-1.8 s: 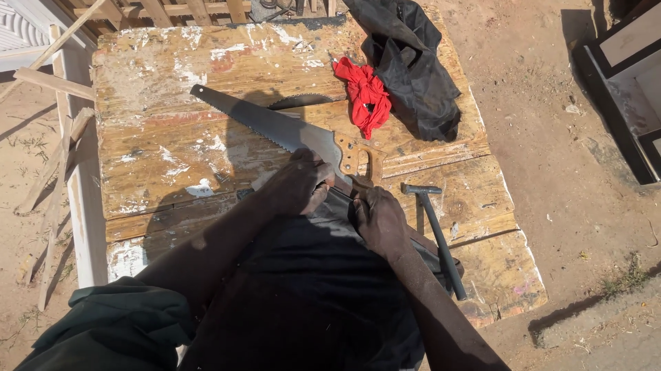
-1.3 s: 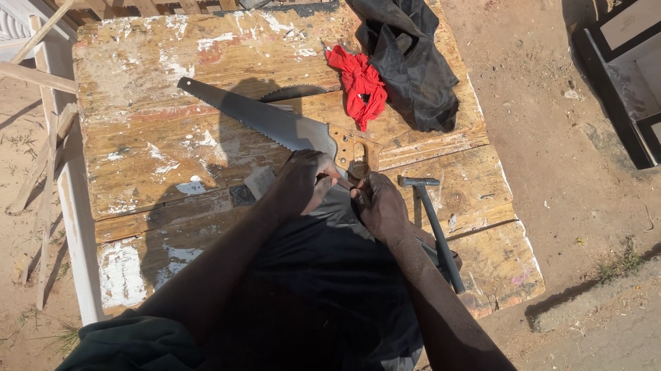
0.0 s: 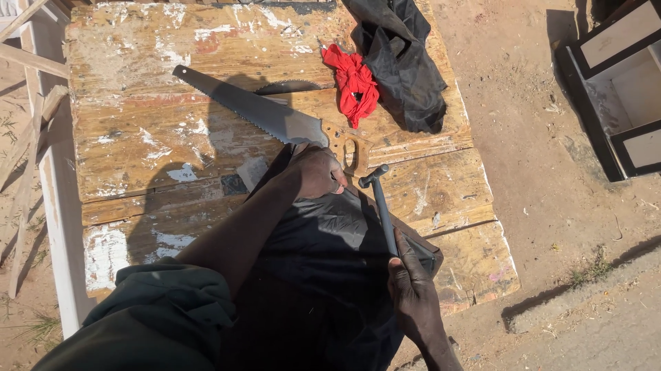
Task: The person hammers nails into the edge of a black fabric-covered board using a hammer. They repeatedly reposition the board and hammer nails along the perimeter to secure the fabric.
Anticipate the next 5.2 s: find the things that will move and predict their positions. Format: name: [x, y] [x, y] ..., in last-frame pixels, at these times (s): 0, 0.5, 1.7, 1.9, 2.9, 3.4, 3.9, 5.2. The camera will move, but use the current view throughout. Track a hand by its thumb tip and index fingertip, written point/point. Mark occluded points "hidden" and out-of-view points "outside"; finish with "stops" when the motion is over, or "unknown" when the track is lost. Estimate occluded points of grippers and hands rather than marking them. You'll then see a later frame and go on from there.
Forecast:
black-handled hammer: [385, 218] [367, 220] [471, 270] [477, 289] [417, 237] [333, 200] [339, 184] hidden
left hand: [344, 190]/[346, 188] [340, 192]/[342, 187] [378, 184]/[384, 189] [385, 193]/[393, 207] [312, 166]/[314, 167] [303, 167]/[311, 167] [299, 164]/[308, 166] [405, 154]/[401, 157]
right hand: [395, 260]/[396, 231] [377, 263]/[378, 232] [466, 316]/[482, 287] [465, 343]/[477, 319] [418, 292]/[425, 263] [342, 243]/[347, 213] [347, 237]/[355, 207] unknown

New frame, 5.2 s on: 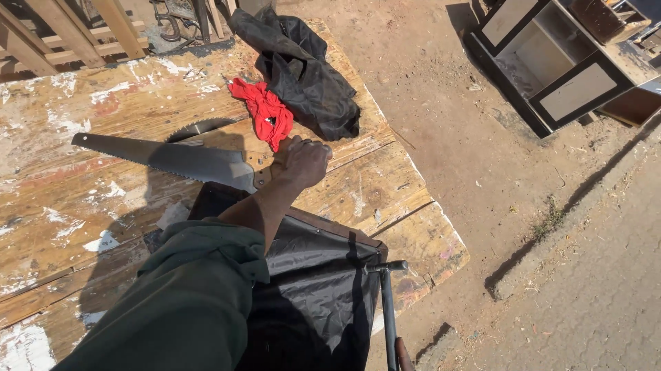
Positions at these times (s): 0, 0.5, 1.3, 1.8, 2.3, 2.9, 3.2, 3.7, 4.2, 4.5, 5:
black-handled hammer: hidden hidden [347, 287] [331, 258] [323, 236] [327, 218] [335, 231] [401, 244] stops
black fabric-covered board: [263, 301] [263, 301] [255, 303] [253, 302] [250, 301] [250, 307] [251, 303] [243, 308] [248, 325] [242, 309] [247, 324]
left hand: [321, 160]/[318, 163] [333, 155]/[332, 138] [263, 206]/[279, 207] [284, 216]/[291, 218] [280, 215]/[286, 222] [254, 218]/[281, 202] [258, 222]/[285, 206] [332, 359]/[323, 346] [345, 364]/[346, 366] [341, 364]/[329, 358] [330, 358]/[332, 357]

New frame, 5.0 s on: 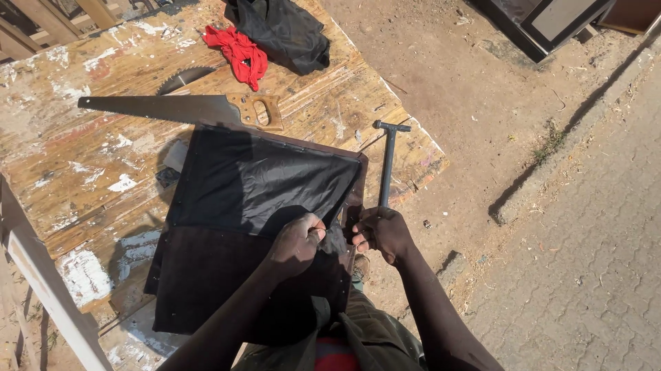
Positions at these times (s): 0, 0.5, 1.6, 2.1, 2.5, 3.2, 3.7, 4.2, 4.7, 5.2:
black fabric-covered board: [258, 232] [261, 233] [267, 238] [271, 233] [269, 230] [266, 231] [269, 233] [272, 229] [267, 228] [266, 232]
left hand: [322, 230]/[325, 231] [332, 234]/[331, 239] [330, 239]/[329, 244] [331, 233]/[331, 238] [332, 236]/[327, 232] [316, 205]/[327, 211] [331, 216]/[335, 215] [336, 227]/[344, 239] [339, 223]/[331, 221] [338, 226]/[329, 221]
right hand: [360, 213]/[358, 214] [357, 248]/[359, 247] [353, 201]/[351, 204] [350, 198]/[350, 202] [344, 197]/[342, 201] [338, 217]/[341, 217] [372, 213]/[373, 219] [362, 216]/[360, 227] [363, 233]/[355, 231] [357, 212]/[356, 220]

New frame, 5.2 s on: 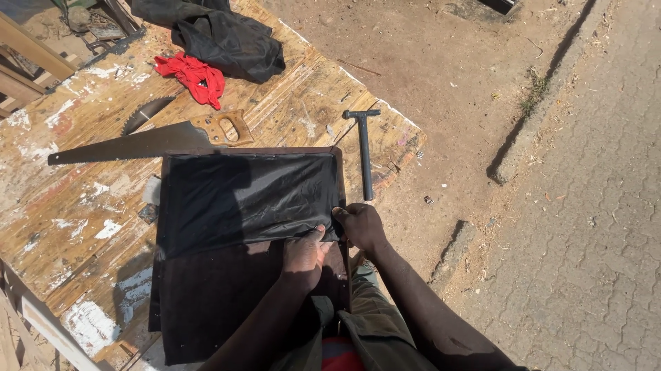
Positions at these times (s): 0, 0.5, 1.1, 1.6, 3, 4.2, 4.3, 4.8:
left hand: [322, 227]/[315, 223] [318, 237]/[323, 236] [346, 201]/[343, 204] [344, 198]/[343, 197] [326, 241]/[320, 232] [325, 224]/[324, 226] [325, 226]/[324, 226] [323, 226]/[315, 220]
right hand: [337, 209]/[340, 216] [344, 218]/[340, 227] [362, 214]/[362, 223] [337, 223]/[336, 226] [336, 226]/[343, 219] [331, 222]/[333, 241] [330, 222]/[331, 242] [330, 213]/[336, 219]

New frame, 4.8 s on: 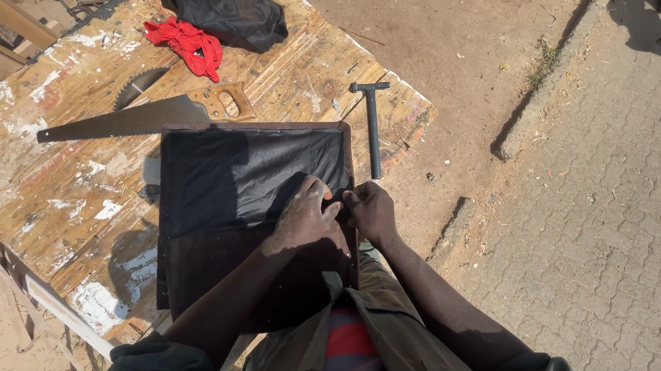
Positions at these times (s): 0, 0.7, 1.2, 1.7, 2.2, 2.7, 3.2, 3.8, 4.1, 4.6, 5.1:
left hand: [336, 207]/[328, 201] [337, 202]/[331, 199] [336, 214]/[329, 209] [333, 208]/[331, 207] [339, 215]/[337, 212] [347, 224]/[339, 211] [339, 214]/[337, 211] [344, 224]/[340, 204] [338, 218]/[339, 205] [343, 218]/[342, 211] [347, 232]/[343, 222]
right hand: [345, 194]/[350, 200] [339, 190]/[336, 191] [341, 193]/[342, 196] [339, 200]/[338, 202] [341, 204]/[341, 206] [342, 192]/[351, 212] [342, 199]/[343, 210] [349, 214]/[351, 218] [358, 210]/[359, 234] [500, 117]/[520, 153] [344, 202]/[357, 214]

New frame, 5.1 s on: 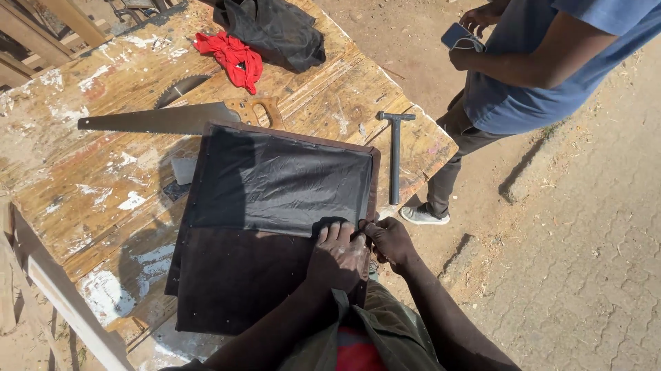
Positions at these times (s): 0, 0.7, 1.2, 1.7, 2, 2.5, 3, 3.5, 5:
black-handled hammer: [395, 153] [395, 153] [395, 153] [395, 153] [395, 153] [395, 153] [396, 148] [404, 234] [406, 249]
left hand: [362, 251]/[358, 242] [297, 238]/[293, 236] [294, 242]/[302, 231] [362, 219]/[363, 217] [367, 222]/[365, 220] [366, 221]/[361, 218] [362, 222]/[362, 222] [356, 220]/[361, 217] [363, 233]/[361, 216]
right hand: [361, 222]/[371, 236] [361, 224]/[373, 233] [363, 223]/[379, 232] [364, 230]/[372, 234] [365, 230]/[371, 234] [365, 230]/[372, 234] [386, 178]/[402, 182] [412, 271]/[405, 287] [421, 287]/[415, 311]

